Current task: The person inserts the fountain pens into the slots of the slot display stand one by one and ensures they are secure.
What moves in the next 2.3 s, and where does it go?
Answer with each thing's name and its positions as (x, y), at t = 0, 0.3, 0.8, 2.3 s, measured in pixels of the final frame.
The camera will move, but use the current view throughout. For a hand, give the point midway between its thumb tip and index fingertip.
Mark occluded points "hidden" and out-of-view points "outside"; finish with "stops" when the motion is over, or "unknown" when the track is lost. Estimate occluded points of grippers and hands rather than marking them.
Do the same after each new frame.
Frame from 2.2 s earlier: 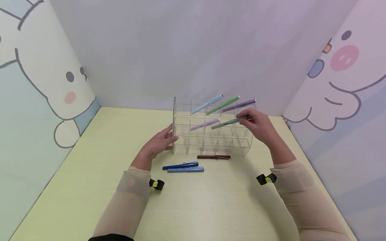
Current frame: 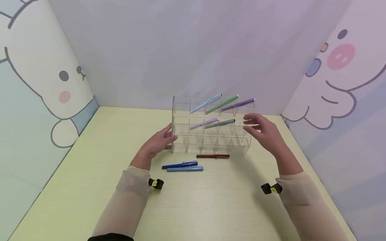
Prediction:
right hand: (245, 123) (242, 139) (230, 155) (228, 161)

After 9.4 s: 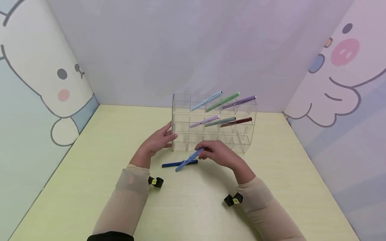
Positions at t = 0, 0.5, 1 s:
cornflower blue fountain pen: (190, 159) (213, 138) (217, 135)
right hand: (197, 154) (222, 133) (225, 132)

